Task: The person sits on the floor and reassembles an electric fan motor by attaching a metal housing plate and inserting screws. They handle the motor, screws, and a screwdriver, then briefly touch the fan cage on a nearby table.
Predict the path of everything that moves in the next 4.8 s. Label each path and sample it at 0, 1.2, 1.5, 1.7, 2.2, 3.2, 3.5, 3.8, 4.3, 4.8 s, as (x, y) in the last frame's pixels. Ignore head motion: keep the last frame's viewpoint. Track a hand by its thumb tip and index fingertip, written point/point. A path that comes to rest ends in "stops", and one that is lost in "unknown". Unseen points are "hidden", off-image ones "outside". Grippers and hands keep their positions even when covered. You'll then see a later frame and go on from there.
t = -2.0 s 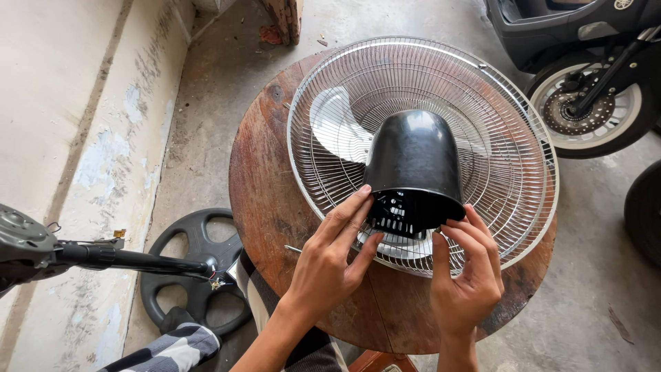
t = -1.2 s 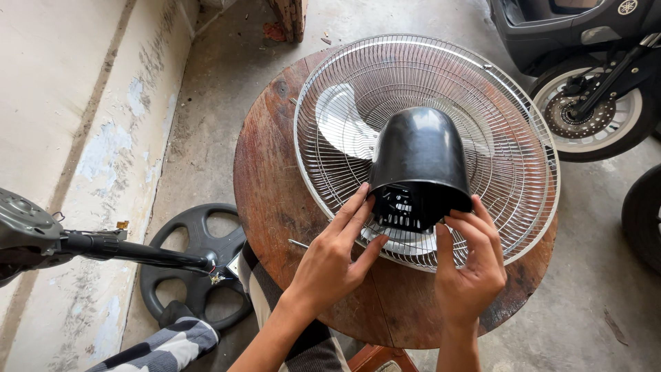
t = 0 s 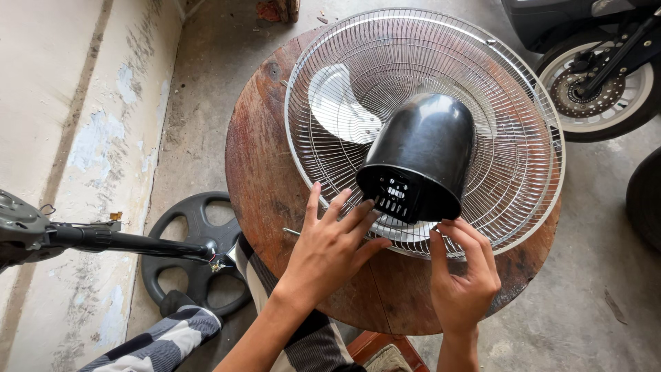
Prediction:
right hand: (434, 232)/(445, 223) (437, 218)/(445, 207) (425, 218)/(430, 206) (426, 215)/(432, 203) (423, 221)/(429, 209) (422, 219)/(429, 208) (426, 216)/(434, 204) stops

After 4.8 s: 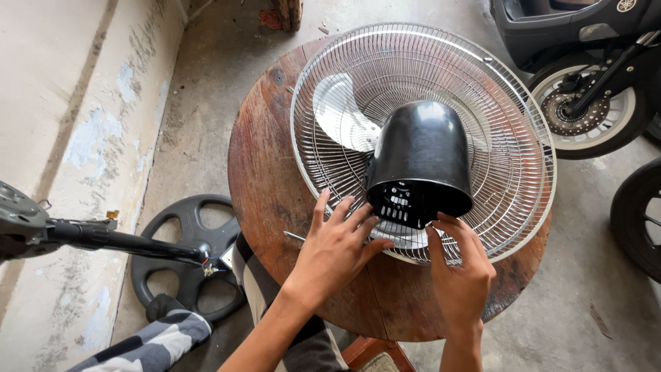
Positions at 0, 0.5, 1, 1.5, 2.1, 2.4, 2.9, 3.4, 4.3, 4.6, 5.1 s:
small metal screw: hidden hidden hidden (431, 233) (272, 252) (190, 271) (92, 258) (48, 211) (50, 212) (48, 211) (43, 211)
grey metal fan motor: (19, 221) (19, 221) (19, 221) (19, 221) (19, 221) (19, 221) (19, 221) (19, 221) (10, 205) stops
left hand: (388, 247)/(373, 220) (391, 246)/(371, 215) (391, 247)/(371, 217) (382, 254)/(366, 217) (221, 287)/(199, 261) (115, 303)/(93, 292) (23, 285)/outside (13, 249)/outside (12, 242)/outside (14, 240)/outside (30, 233)/outside
right hand: (431, 231)/(438, 221) (429, 234)/(436, 224) (432, 234)/(438, 224) (424, 241)/(433, 232) (278, 252)/(276, 244) (198, 272)/(193, 263) (100, 259)/(90, 249) (57, 215)/(44, 204) (59, 216)/(46, 201) (59, 213)/(42, 200) (56, 211)/(33, 199)

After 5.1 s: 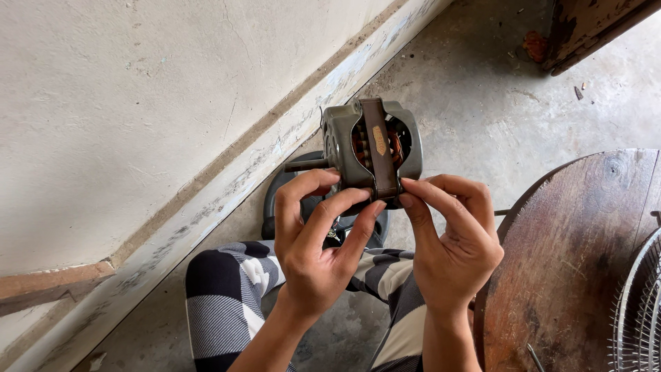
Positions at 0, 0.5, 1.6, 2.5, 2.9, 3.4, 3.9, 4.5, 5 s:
right hand: (404, 195)/(413, 179) (409, 193)/(417, 177) (413, 192)/(418, 176) (411, 190)/(417, 177) (412, 185)/(418, 172) (414, 187)/(420, 178) (416, 185)/(419, 175) (411, 190)/(417, 176) (411, 192)/(418, 177)

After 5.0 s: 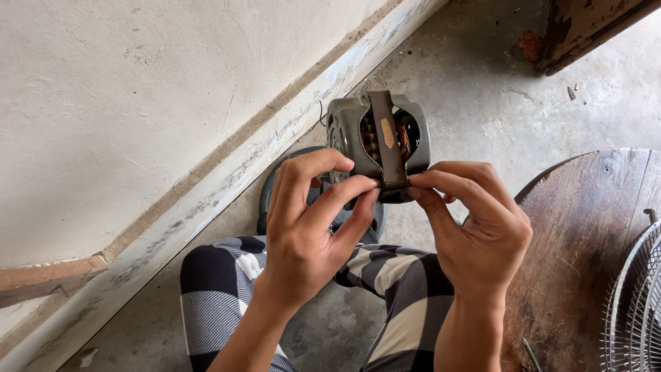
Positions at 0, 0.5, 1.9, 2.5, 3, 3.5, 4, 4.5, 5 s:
left hand: (374, 194)/(368, 182) (375, 193)/(369, 180) (372, 195)/(369, 180) (372, 195)/(370, 180) (372, 195)/(368, 182) (373, 196)/(367, 183) (372, 200)/(369, 184) (373, 210)/(375, 195) (376, 212)/(374, 191)

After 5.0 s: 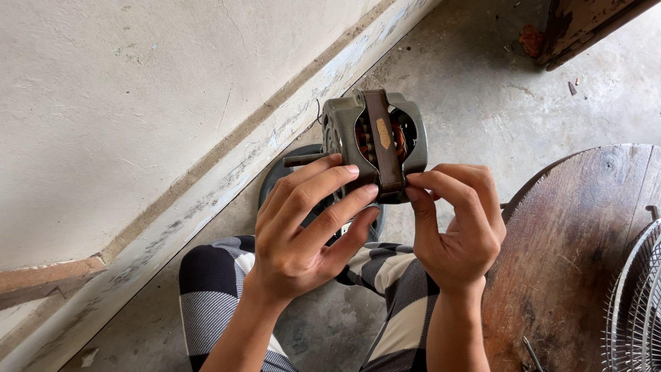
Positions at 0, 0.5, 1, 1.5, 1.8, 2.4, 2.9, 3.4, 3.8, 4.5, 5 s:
left hand: (375, 213)/(372, 191) (373, 222)/(374, 198) (373, 227)/(370, 191) (371, 228)/(372, 197) (373, 228)/(368, 187) (370, 226)/(370, 196) (368, 197)/(367, 181) (379, 195)/(375, 181) (377, 194)/(373, 184) (373, 205)/(375, 191) (372, 208)/(376, 195)

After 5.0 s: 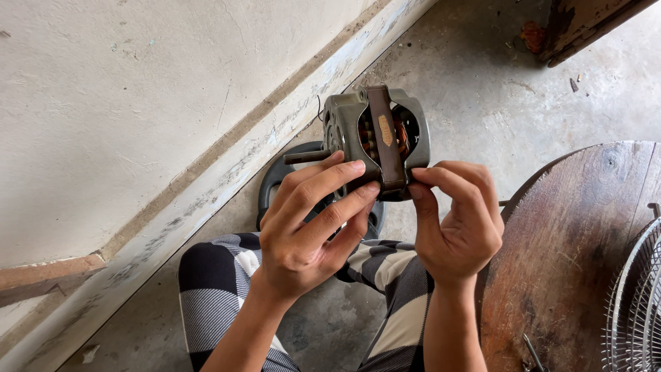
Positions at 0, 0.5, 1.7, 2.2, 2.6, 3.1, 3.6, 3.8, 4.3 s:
left hand: (372, 204)/(377, 191) (373, 203)/(379, 189) (372, 206)/(379, 192) (371, 208)/(378, 194) (373, 216)/(378, 192) (370, 222)/(376, 193) (372, 221)/(377, 194) (374, 223)/(378, 194) (376, 225)/(377, 192)

